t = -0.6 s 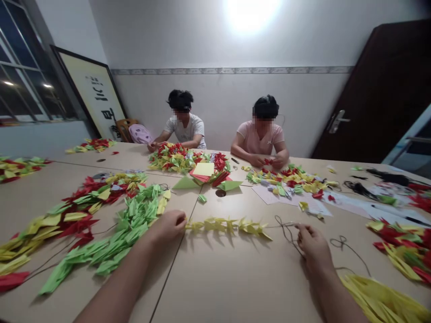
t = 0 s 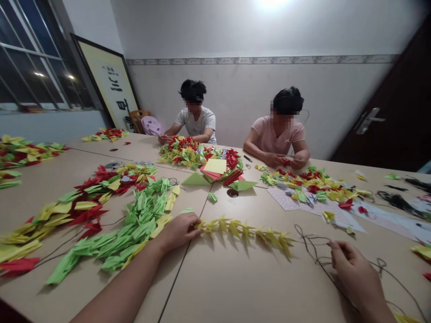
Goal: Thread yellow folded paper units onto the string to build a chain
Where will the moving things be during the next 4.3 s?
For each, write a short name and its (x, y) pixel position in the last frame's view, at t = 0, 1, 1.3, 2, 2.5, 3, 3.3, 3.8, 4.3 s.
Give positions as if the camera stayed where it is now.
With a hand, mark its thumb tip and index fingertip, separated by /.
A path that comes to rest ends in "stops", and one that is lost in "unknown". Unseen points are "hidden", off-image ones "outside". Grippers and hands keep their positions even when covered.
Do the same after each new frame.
left hand: (201, 231)/(200, 230) (201, 229)/(199, 232) (199, 232)/(199, 232) (210, 235)/(211, 224) (212, 233)/(211, 233) (206, 228)/(210, 226) (217, 233)/(218, 216) (212, 228)/(214, 231) (218, 227)/(220, 227)

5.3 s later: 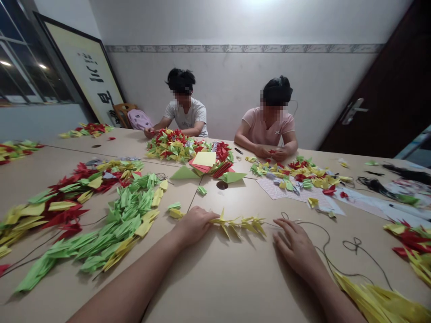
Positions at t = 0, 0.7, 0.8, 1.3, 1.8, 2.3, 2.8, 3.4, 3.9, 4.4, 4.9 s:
yellow folded paper chain on a dark string: (221, 222) (231, 223) (230, 223) (231, 227) (232, 226) (228, 223) (237, 225) (244, 227) (245, 229) (209, 219) (210, 219)
left hand: (209, 222)/(219, 220) (227, 225)/(229, 224) (225, 225)/(228, 225) (229, 228)/(227, 229) (226, 227)/(233, 221) (230, 230)/(232, 218) (237, 227)/(235, 227) (247, 234)/(248, 221) (246, 235)/(244, 228) (247, 236)/(245, 231) (248, 238)/(245, 232)
right hand: (276, 234)/(273, 221) (277, 228)/(276, 232) (281, 226)/(280, 229) (282, 225)/(282, 228) (282, 228)/(282, 231) (282, 230)/(279, 224) (265, 232)/(261, 231) (274, 236)/(272, 228) (277, 236)/(271, 228) (263, 233)/(256, 223) (267, 235)/(263, 237)

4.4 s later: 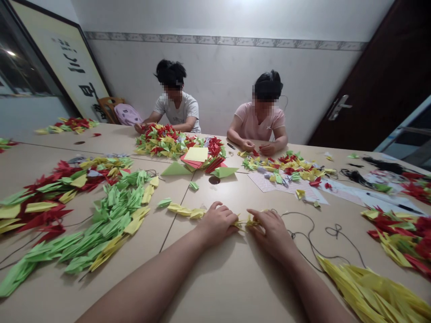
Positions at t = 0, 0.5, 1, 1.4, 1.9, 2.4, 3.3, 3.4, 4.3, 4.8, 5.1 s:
yellow folded paper chain on a dark string: (201, 214) (202, 215) (205, 218) (204, 215) (235, 217) (235, 217) (234, 217) (234, 217) (235, 217) (236, 218) (233, 220)
left hand: (238, 229)/(236, 223) (239, 230)/(236, 225) (238, 225)/(242, 225) (237, 222)/(239, 219) (232, 218)/(236, 214) (232, 219)/(235, 214) (231, 218)/(234, 214) (231, 218)/(234, 213) (232, 219)/(235, 214) (235, 222)/(240, 210) (193, 202)/(194, 194)
right hand: (253, 225)/(247, 216) (257, 226)/(253, 229) (255, 226)/(251, 229) (269, 234)/(265, 208) (276, 229)/(272, 229) (276, 224)/(272, 219) (274, 233)/(266, 217) (276, 231)/(268, 219) (277, 225)/(275, 227) (283, 222)/(284, 227) (287, 218)/(286, 222)

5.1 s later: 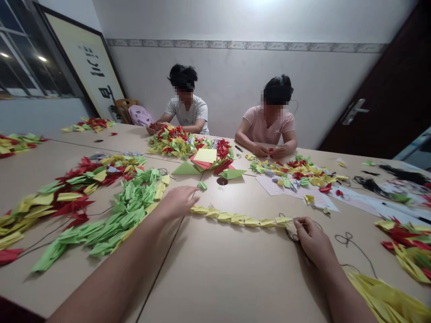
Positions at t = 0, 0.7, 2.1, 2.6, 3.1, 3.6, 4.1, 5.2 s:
yellow folded paper chain on a dark string: (240, 220) (237, 219) (238, 220) (232, 219) (221, 217) (231, 219) (240, 221) (239, 222)
left hand: (203, 200)/(203, 193) (190, 215)/(193, 212) (201, 218)/(204, 204) (224, 229)/(223, 209) (256, 241)/(248, 217) (296, 250)/(284, 223) (213, 222)/(212, 203) (191, 215)/(192, 210)
right hand: (295, 222)/(294, 226) (298, 225)/(294, 223) (295, 226)/(290, 225) (293, 225)/(288, 225) (291, 226)/(286, 226) (290, 227)/(285, 227) (298, 222)/(294, 218) (310, 221)/(306, 216)

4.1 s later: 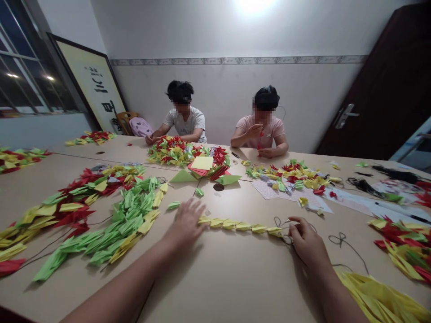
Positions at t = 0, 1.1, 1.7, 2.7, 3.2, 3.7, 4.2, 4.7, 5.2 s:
yellow folded paper chain on a dark string: (236, 225) (233, 226) (236, 229) (236, 231) (236, 230) (238, 230) (221, 226) (230, 228) (235, 230)
left hand: (209, 227)/(208, 208) (188, 220)/(189, 216) (184, 225)/(190, 218) (193, 224)/(197, 219) (226, 234)/(231, 229) (236, 237)/(236, 220) (257, 239)/(257, 231) (267, 229)/(269, 232) (282, 237)/(277, 226)
right hand: (290, 225)/(287, 221) (301, 222)/(298, 218) (297, 223)/(299, 220) (295, 223)/(297, 220) (295, 223)/(294, 220) unknown

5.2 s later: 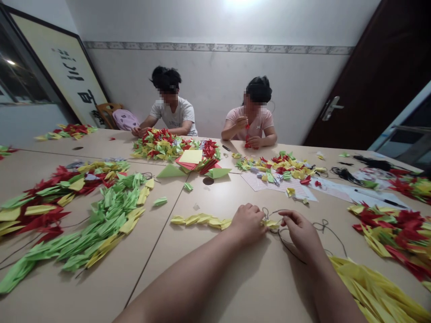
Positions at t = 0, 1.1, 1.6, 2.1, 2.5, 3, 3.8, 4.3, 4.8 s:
yellow folded paper chain on a dark string: (224, 223) (228, 225) (218, 218) (219, 219) (219, 219) (205, 219) (202, 216) (223, 218) (212, 217)
left hand: (269, 227)/(265, 217) (185, 228)/(187, 217) (170, 219)/(174, 214) (169, 221)/(171, 214) (170, 222)/(173, 213) (172, 220)/(174, 215) (169, 217)/(175, 214) (184, 217)/(188, 205) (257, 228)/(255, 220)
right hand: (285, 217)/(278, 214) (282, 216)/(278, 212) (278, 218)/(276, 214) (277, 219)/(275, 216) (279, 219)/(277, 217) (207, 225)/(204, 217) (199, 212)/(196, 204) (265, 233)/(262, 219) (268, 224)/(264, 225)

